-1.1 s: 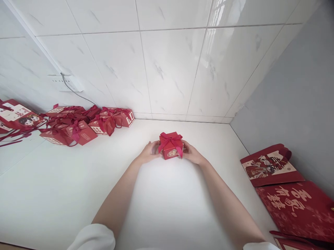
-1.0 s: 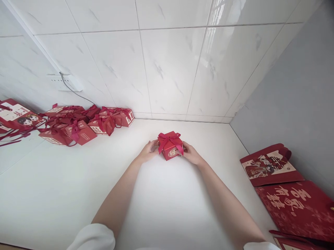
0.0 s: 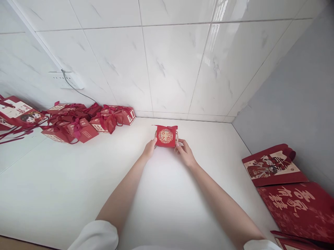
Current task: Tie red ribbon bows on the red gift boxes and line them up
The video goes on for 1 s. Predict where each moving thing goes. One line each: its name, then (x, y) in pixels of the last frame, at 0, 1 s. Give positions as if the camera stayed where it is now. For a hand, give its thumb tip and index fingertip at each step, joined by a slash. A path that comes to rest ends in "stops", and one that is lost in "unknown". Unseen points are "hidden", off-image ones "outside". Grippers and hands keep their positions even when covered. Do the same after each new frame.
red gift box with round gold emblem: (166, 137) (165, 148)
left hand: (157, 138)/(162, 138) (172, 161)/(173, 135)
right hand: (178, 144)/(177, 141) (185, 142)/(179, 145)

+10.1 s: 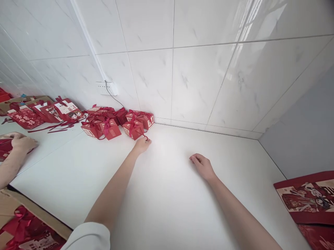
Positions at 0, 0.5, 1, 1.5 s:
red gift box with cream character panels: (134, 128) (173, 156) (173, 159) (180, 159)
left hand: (152, 142)/(150, 143) (176, 144)/(176, 145) (180, 150)/(180, 151) (179, 152)/(179, 153)
right hand: (194, 157)/(191, 161) (195, 154)/(192, 159) (185, 146)/(184, 153) (194, 154)/(185, 147)

